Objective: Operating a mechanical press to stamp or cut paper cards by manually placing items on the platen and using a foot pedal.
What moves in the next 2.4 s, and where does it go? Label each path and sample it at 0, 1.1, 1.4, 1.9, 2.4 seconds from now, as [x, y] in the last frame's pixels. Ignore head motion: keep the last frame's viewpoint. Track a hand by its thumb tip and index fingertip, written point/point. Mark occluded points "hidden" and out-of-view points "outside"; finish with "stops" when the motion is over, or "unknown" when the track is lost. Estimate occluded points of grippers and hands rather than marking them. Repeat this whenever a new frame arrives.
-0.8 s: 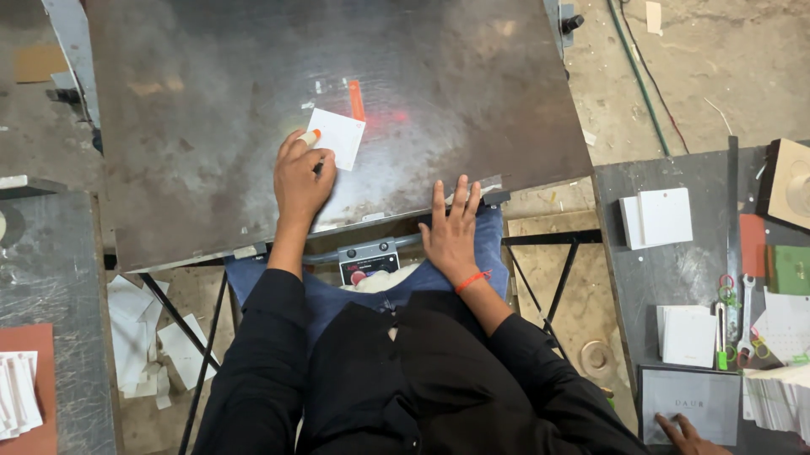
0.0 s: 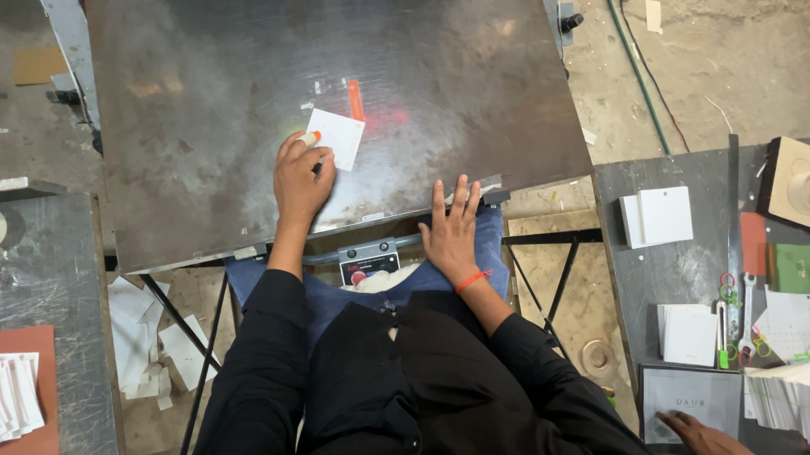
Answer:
left hand: [329, 158]/[329, 155] [329, 158]/[329, 156] [329, 158]/[329, 156] [329, 158]/[329, 156] [351, 182]/[344, 147]

